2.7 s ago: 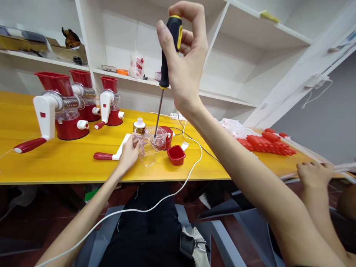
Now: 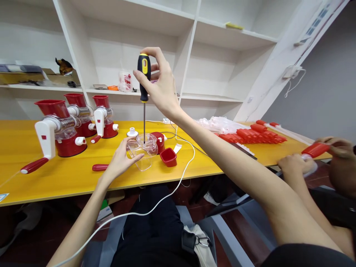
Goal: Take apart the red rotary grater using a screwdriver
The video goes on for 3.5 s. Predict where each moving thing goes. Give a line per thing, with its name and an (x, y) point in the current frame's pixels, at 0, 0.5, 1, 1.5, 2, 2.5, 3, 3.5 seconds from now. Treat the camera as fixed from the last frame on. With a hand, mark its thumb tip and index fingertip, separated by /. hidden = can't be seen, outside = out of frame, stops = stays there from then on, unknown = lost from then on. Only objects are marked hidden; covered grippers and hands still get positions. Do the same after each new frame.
black and yellow screwdriver: (145, 97) (150, 98) (154, 98) (154, 98) (151, 94) (150, 97) (142, 98) (148, 97)

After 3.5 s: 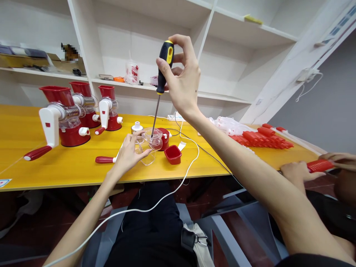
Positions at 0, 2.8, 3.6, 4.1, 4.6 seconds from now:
right hand: (158, 59)/(167, 45) (157, 58)/(158, 51) (162, 56)/(159, 43) (165, 52)/(162, 45) (166, 51)/(163, 46)

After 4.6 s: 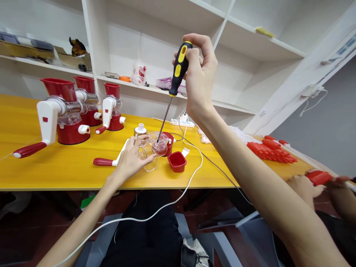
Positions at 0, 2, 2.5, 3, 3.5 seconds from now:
black and yellow screwdriver: (174, 90) hidden hidden (195, 96) (190, 106)

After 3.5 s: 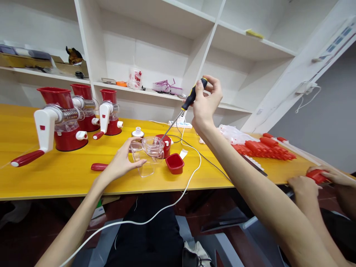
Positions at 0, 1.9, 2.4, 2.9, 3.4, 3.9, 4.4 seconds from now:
black and yellow screwdriver: (184, 109) hidden (182, 102) (179, 98) (179, 99) (176, 99) (175, 99)
left hand: (147, 160)/(142, 140) (151, 140)/(154, 137) stops

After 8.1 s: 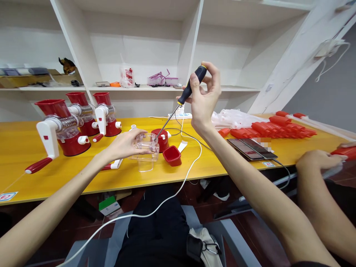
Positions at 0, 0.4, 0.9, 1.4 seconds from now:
right hand: (193, 73)/(203, 64) (175, 80)/(183, 79) (181, 80)/(187, 87) (181, 79)/(189, 86)

